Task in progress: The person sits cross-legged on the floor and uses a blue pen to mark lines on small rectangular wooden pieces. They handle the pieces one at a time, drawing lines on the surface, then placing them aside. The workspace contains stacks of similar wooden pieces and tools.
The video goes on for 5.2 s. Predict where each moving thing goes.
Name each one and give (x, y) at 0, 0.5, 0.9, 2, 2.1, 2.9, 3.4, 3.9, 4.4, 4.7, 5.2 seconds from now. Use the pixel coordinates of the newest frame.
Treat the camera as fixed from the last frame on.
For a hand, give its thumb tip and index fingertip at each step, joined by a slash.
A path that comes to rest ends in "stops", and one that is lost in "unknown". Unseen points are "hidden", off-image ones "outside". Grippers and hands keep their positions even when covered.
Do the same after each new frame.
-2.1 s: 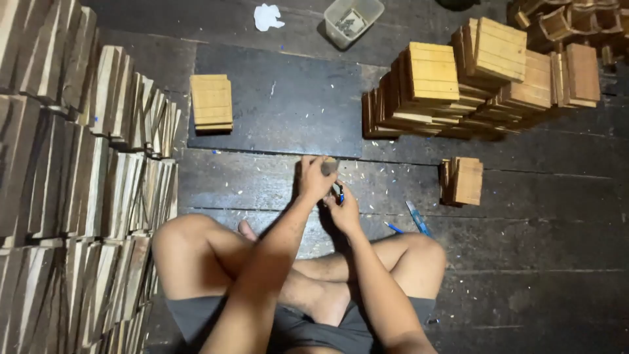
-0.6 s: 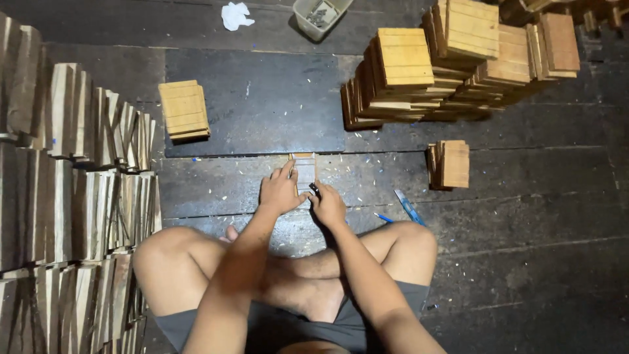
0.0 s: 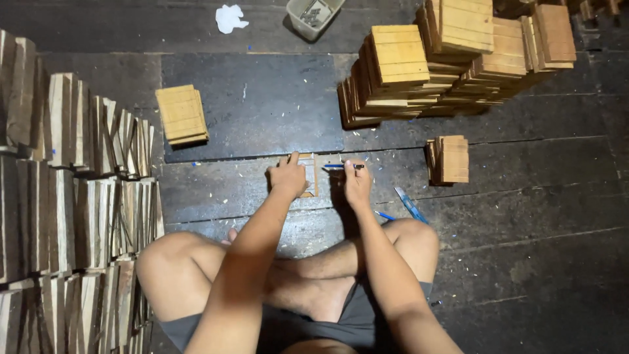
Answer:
blue pen: (342, 167) (328, 169) (329, 202) (345, 217) (353, 196) (298, 167) (282, 133) (293, 168) (325, 181) (348, 190) (323, 209)
left hand: (306, 185)/(301, 172) (306, 184)/(302, 170) (305, 183)/(301, 172) (310, 174)/(305, 173) (319, 169)/(310, 168) (332, 167)/(315, 158) (335, 176)/(332, 169) (336, 179)/(333, 171) (335, 175)/(329, 170) (311, 181)/(298, 166) (308, 184)/(290, 169)
right hand: (350, 161)/(344, 166) (324, 168)/(332, 174) (326, 203)/(335, 208) (339, 218)/(345, 219) (348, 199)/(358, 199) (295, 169)/(295, 160) (281, 140)/(277, 137) (291, 170)/(288, 165) (285, 152)/(287, 146) (346, 190)/(352, 194) (319, 206)/(328, 212)

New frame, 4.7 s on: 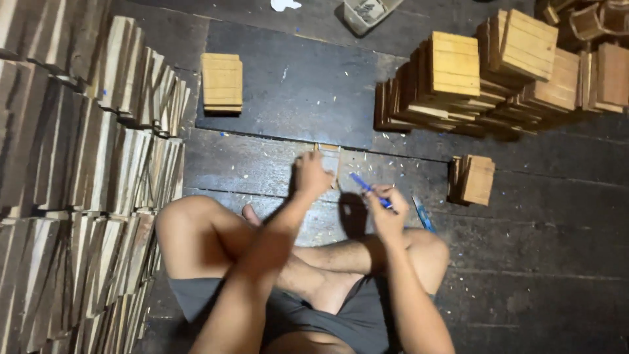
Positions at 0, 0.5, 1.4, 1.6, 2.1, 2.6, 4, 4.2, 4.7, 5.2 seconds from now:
blue pen: (371, 191) (340, 204) (336, 203) (336, 204) (336, 202) (334, 204) (343, 142) (347, 134) stops
right hand: (368, 190)/(374, 195) (337, 201)/(344, 208) (335, 201)/(341, 211) (333, 199)/(339, 209) (336, 200)/(339, 210) (334, 200)/(335, 209) (337, 144)/(344, 142) (335, 139)/(342, 136) (340, 143)/(343, 140) (335, 138)/(341, 136)

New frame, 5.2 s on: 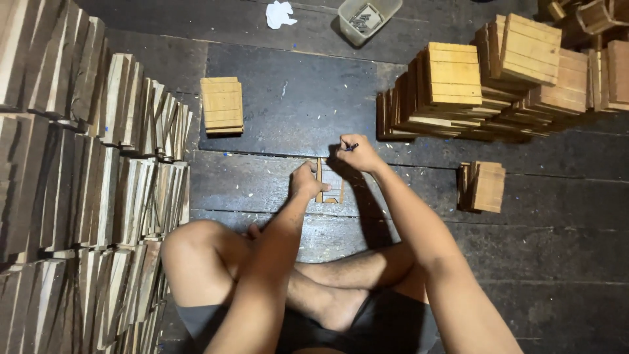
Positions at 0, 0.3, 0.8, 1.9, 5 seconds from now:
blue pen: (350, 148) (345, 158) (340, 138) hidden (458, 234)
thin gray lined template: (332, 181) (332, 181) (332, 181) (332, 181) (363, 194)
small rectangular wooden piece: (330, 181) (330, 181) (330, 181) (331, 182) (230, 347)
left hand: (330, 190)/(317, 174) (330, 190)/(318, 173) (330, 190)/(317, 173) (323, 187)/(313, 173) (264, 344)/(214, 320)

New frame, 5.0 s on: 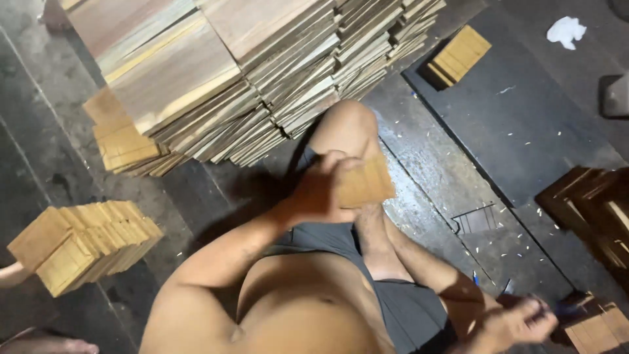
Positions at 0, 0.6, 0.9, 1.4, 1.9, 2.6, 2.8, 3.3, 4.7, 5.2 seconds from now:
blue pen: (552, 311) (513, 268) (522, 294) (506, 287) outside (589, 326) (594, 324) (440, 182) (485, 212) (466, 193)
thin gray lined template: (476, 220) (476, 220) (476, 220) (476, 220) (476, 220) (476, 220) (476, 220) (476, 220) (469, 204) (463, 192)
small rectangular wooden piece: (365, 183) (359, 159) (467, 75) (469, 50) stops
small rectangular wooden piece: (602, 336) (602, 336) (602, 336) (602, 336) (602, 336) (604, 331) (612, 334) (468, 190) stops
left hand: (356, 213)/(358, 164) (356, 185)/(347, 138) (467, 103)/(453, 62) (475, 76)/(461, 41) (484, 86)/(479, 45) outside outside (458, 158)/(457, 143) (441, 201)/(463, 175) (438, 200)/(458, 180)
right hand: (576, 334)/(565, 340) (500, 267)/(491, 273) (499, 294)/(507, 289) (490, 288)/(493, 280) (591, 346)/outside (568, 327)/(573, 342) (575, 329)/(581, 346) (445, 190)/(449, 202) (456, 210)/(467, 224) (451, 202)/(466, 205)

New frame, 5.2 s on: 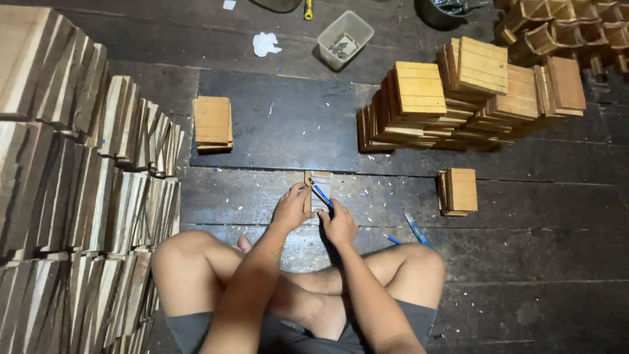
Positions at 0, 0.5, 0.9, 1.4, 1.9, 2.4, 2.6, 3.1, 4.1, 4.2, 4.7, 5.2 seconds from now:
blue pen: (321, 195) (318, 198) (318, 197) (320, 197) (322, 194) (359, 191) (357, 198) (340, 189) (347, 202) (342, 190) (346, 235) (351, 178)
left hand: (313, 217)/(310, 190) (312, 215)/(312, 198) (312, 215)/(314, 199) (312, 215)/(314, 201) (317, 211)/(315, 196) (319, 203)/(317, 189) (319, 202)/(317, 189) (316, 198)/(317, 189) (315, 194)/(316, 191) (315, 193)/(315, 190) (316, 192)/(315, 191) (345, 209)/(326, 193)
right hand: (321, 212)/(331, 201) (321, 211)/(327, 200) (322, 213)/(329, 199) (321, 214)/(329, 198) (319, 217)/(329, 195) (347, 189)/(348, 186) (344, 191)/(345, 190) (334, 182)/(336, 184) (340, 196)/(343, 199) (336, 186)/(339, 189) (337, 229)/(340, 231) (336, 180)/(340, 176)

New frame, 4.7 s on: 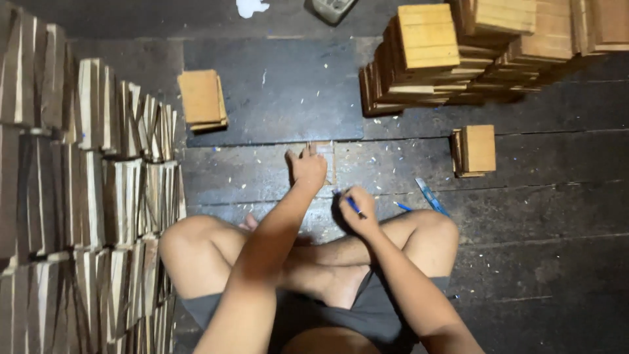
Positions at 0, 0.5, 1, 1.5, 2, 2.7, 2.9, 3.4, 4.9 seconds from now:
blue pen: (352, 205) (354, 145) (311, 150) (308, 136) (311, 153) (310, 146) (307, 149) (310, 115) (364, 169)
left hand: (318, 162)/(318, 161) (350, 177)/(330, 162) (349, 181)/(343, 175) (342, 180)/(335, 171) (345, 179)/(346, 179) (346, 182)/(339, 174) (347, 180)/(342, 174) (342, 185)/(335, 165) (327, 163)/(308, 147)
right hand: (342, 200)/(345, 202) (337, 148)/(341, 144) (310, 165)/(305, 150) (308, 151)/(304, 141) (311, 168)/(309, 156) (310, 162)/(306, 152) (308, 164)/(305, 154) (308, 129)/(308, 121) (354, 165)/(358, 166)

